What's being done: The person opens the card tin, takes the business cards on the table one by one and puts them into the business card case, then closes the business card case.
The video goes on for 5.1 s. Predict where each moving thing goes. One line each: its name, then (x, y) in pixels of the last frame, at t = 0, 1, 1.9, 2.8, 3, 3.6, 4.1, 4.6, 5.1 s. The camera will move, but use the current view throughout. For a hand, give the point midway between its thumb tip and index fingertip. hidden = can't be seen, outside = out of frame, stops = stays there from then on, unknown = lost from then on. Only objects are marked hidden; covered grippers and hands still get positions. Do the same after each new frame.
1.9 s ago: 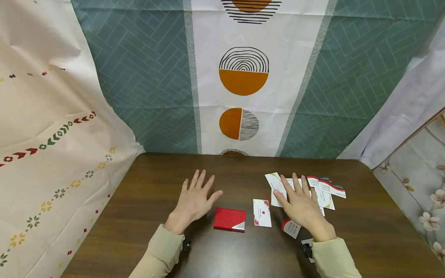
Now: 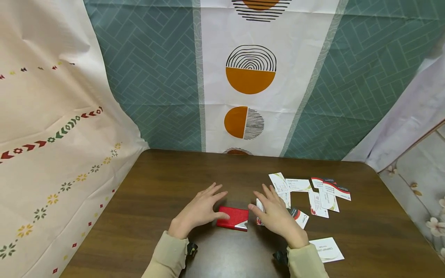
left hand: (226, 205) (228, 219) (226, 222) (226, 222) (226, 221) (226, 219) (225, 217) (226, 217) (225, 213)
right hand: (249, 199) (240, 219) stops

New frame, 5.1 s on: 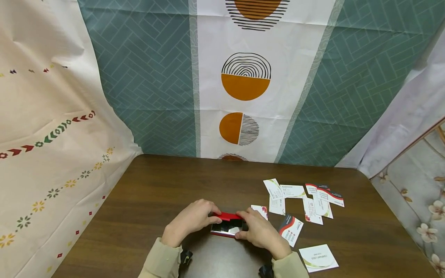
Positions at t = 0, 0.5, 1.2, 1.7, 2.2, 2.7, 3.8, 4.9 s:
left hand: (220, 220) (221, 211) (219, 207) (221, 209) (221, 216) (220, 220) (218, 221) unknown
right hand: (233, 227) (234, 224) (235, 220) (235, 219) (236, 222) (235, 224) (256, 210) (269, 190)

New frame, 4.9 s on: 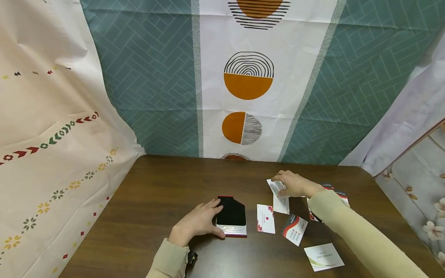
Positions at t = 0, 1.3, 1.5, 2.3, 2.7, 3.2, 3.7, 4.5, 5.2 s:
white business card with gold accent: (277, 188) (280, 189) (280, 188) (282, 191) (272, 184) (256, 189) (239, 200) (234, 206) (232, 208)
right hand: (273, 189) (273, 189) (272, 187) (277, 185) (280, 181) (265, 189) (248, 199) (241, 203) (237, 204)

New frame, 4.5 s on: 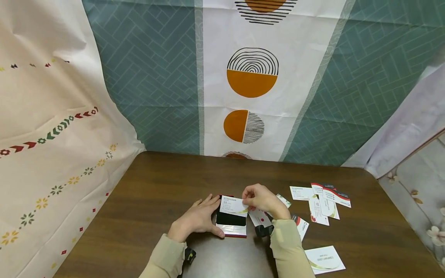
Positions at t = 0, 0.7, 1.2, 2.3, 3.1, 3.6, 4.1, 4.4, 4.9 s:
white business card with gold accent: (234, 206) (232, 207) (232, 208) (231, 212) (230, 223) stops
right hand: (242, 203) (238, 204) (237, 204) (237, 208) (237, 219) (237, 219) (237, 220) (243, 211) (255, 206)

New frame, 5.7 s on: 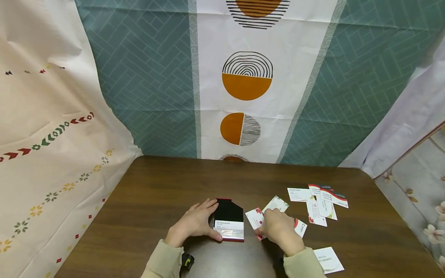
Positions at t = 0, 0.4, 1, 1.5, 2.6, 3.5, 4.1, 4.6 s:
white business card with red flowers: (257, 221) (258, 221) (261, 223) (255, 213) (233, 206) (229, 215) (228, 221) (228, 227)
right hand: (259, 230) (263, 228) (265, 220) (258, 209) (235, 200) (230, 207) (229, 214) (230, 221)

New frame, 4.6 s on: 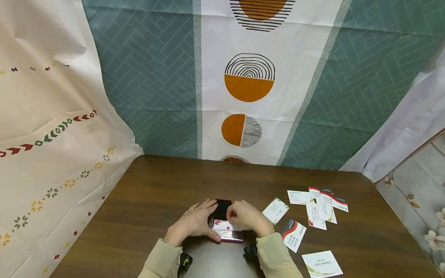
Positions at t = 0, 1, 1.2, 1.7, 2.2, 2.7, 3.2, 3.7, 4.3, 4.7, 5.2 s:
business card with red and dark wave: (293, 236) (293, 236) (293, 236) (293, 236) (292, 234) (294, 230) (295, 227) (293, 219) (291, 209) (267, 196) (252, 200)
right hand: (229, 222) (233, 215) (237, 215) (283, 222) (296, 229) (294, 233) (298, 236) unknown

